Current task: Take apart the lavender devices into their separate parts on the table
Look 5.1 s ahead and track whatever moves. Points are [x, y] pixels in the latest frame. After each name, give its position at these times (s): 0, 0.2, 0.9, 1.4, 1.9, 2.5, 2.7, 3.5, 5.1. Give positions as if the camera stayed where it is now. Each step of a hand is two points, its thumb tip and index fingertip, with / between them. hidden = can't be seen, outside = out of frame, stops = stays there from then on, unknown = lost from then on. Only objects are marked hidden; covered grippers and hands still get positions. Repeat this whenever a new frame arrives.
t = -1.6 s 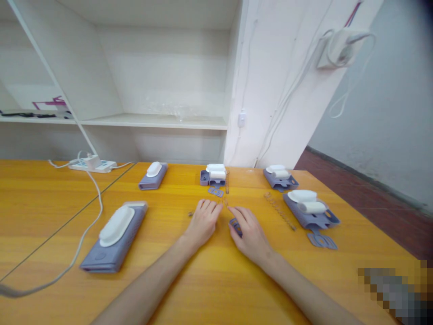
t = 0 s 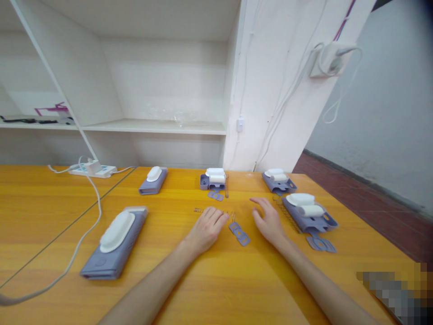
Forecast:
long metal wire spring: [216, 212] [217, 212] [248, 202] [259, 197] [260, 184] [260, 180] [259, 181] [254, 182] [254, 182]
right hand: [255, 210]/[250, 201] [235, 229]/[229, 216] [250, 208]/[249, 203] [260, 202]/[261, 199] [262, 191]/[263, 189] [263, 187]/[265, 189] [255, 190]/[258, 191] [244, 223]/[240, 227] [275, 188]/[274, 186]

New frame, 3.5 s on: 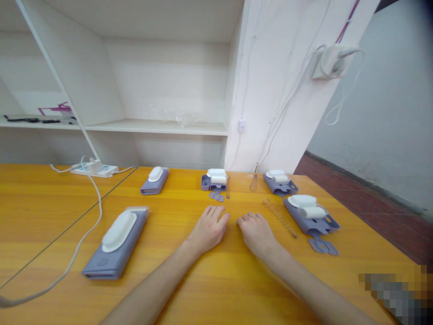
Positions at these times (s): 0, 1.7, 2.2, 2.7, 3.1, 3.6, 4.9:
long metal wire spring: [254, 182] [254, 182] [257, 181] [261, 180] [262, 181] [266, 184] [266, 184]
right hand: [246, 225]/[242, 228] [277, 189]/[276, 187] [257, 190]/[257, 191] [263, 191]/[265, 192] [262, 191]/[264, 191] [236, 213]/[237, 212] [237, 220]/[232, 215]

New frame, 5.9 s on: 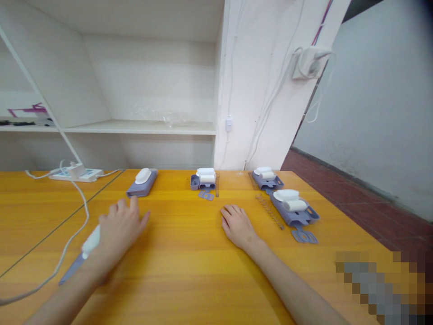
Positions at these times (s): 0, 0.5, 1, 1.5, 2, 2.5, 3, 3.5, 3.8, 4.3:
lavender device body: [100, 250] [146, 229] [198, 228] [199, 227] [199, 226] [204, 219] stops
white oval brush: [95, 239] [153, 217] [178, 218] [203, 218] [203, 217] [204, 211] stops
clear plastic cap: [147, 212] [170, 212] [223, 228] [220, 229] [220, 227] [225, 221] stops
left hand: [147, 211]/[135, 205] [169, 223]/[163, 206] [216, 218]/[215, 213] [205, 224]/[203, 212] [200, 223]/[199, 210] [196, 219]/[195, 202] [204, 229]/[208, 208] [205, 229]/[209, 208] [204, 227]/[207, 207] [202, 224]/[199, 204]
right hand: [224, 217]/[221, 213] [223, 217]/[220, 213] [214, 236]/[213, 212] [210, 242]/[210, 213] [211, 238]/[210, 210] [216, 230]/[216, 205] stops

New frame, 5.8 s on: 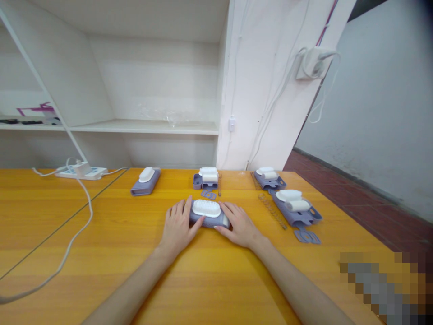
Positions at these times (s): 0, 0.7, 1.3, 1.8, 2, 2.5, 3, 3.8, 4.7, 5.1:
lavender device body: [206, 217] [206, 216] [206, 217] [206, 217] [206, 217] [206, 217] [206, 217] [207, 217] [203, 227] [202, 227]
white oval brush: [206, 209] [206, 208] [206, 209] [206, 209] [206, 209] [206, 209] [206, 209] [206, 208] [203, 219] [202, 220]
clear plastic cap: [226, 219] [226, 220] [226, 220] [226, 220] [225, 220] [226, 220] [226, 219] [226, 220] [222, 228] [223, 227]
left hand: [201, 217]/[194, 199] [201, 218]/[193, 203] [201, 218]/[195, 202] [201, 218]/[197, 199] [200, 218]/[197, 200] [201, 218]/[194, 202] [200, 218]/[198, 199] [200, 217]/[195, 202] [211, 237]/[202, 207] [212, 237]/[200, 211]

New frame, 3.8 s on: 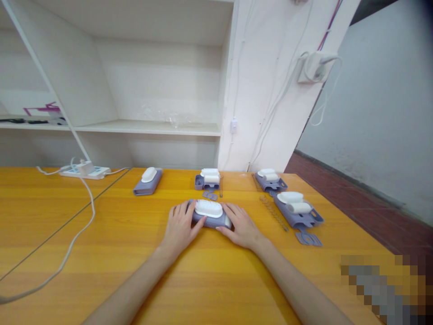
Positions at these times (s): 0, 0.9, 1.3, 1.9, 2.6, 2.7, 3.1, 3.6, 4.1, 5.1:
lavender device body: [208, 218] [205, 227] [204, 227] [197, 221] [202, 226] [202, 227] [202, 229] [202, 231] [203, 231] [195, 218]
white oval brush: [208, 209] [205, 219] [204, 220] [198, 213] [202, 221] [202, 221] [202, 224] [202, 227] [202, 227] [195, 213]
clear plastic cap: [228, 220] [224, 229] [224, 227] [229, 215] hidden hidden hidden [227, 212] [227, 212] hidden
white lint roller: hidden hidden hidden [214, 218] [220, 228] [221, 229] [223, 234] [223, 239] [221, 240] [227, 215]
left hand: [202, 217]/[197, 203] [213, 237]/[204, 208] [214, 237]/[202, 212] [208, 229]/[196, 206] [206, 238]/[199, 211] [206, 239]/[199, 212] [205, 240]/[199, 213] [205, 244]/[200, 214] [206, 242]/[203, 212] [204, 228]/[195, 205]
right hand: [220, 228]/[221, 205] [215, 242]/[213, 214] [216, 244]/[214, 216] [223, 227]/[228, 204] [215, 243]/[216, 208] [215, 244]/[215, 210] [214, 247]/[212, 216] [213, 250]/[218, 227] [214, 250]/[216, 230] [225, 224]/[227, 204]

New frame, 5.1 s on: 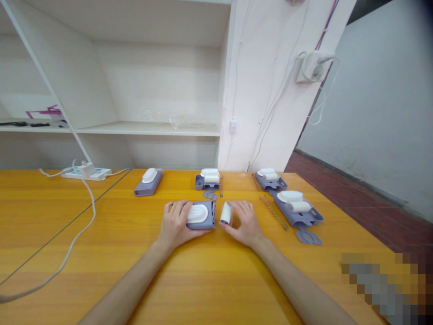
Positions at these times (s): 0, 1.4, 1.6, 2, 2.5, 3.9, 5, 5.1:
lavender device body: [195, 218] [196, 220] [198, 223] [199, 224] [201, 217] [200, 217] [203, 206] [203, 206]
left hand: [204, 228]/[195, 205] [204, 231]/[196, 207] [206, 237]/[199, 210] [206, 240]/[200, 211] [210, 231]/[196, 203] [205, 218]/[192, 200] stops
right hand: [225, 223]/[227, 204] [218, 237]/[214, 215] [217, 240]/[214, 219] [215, 241]/[218, 209] [213, 237]/[214, 213] [213, 235]/[212, 212] [222, 227]/[212, 214] [222, 227]/[212, 214]

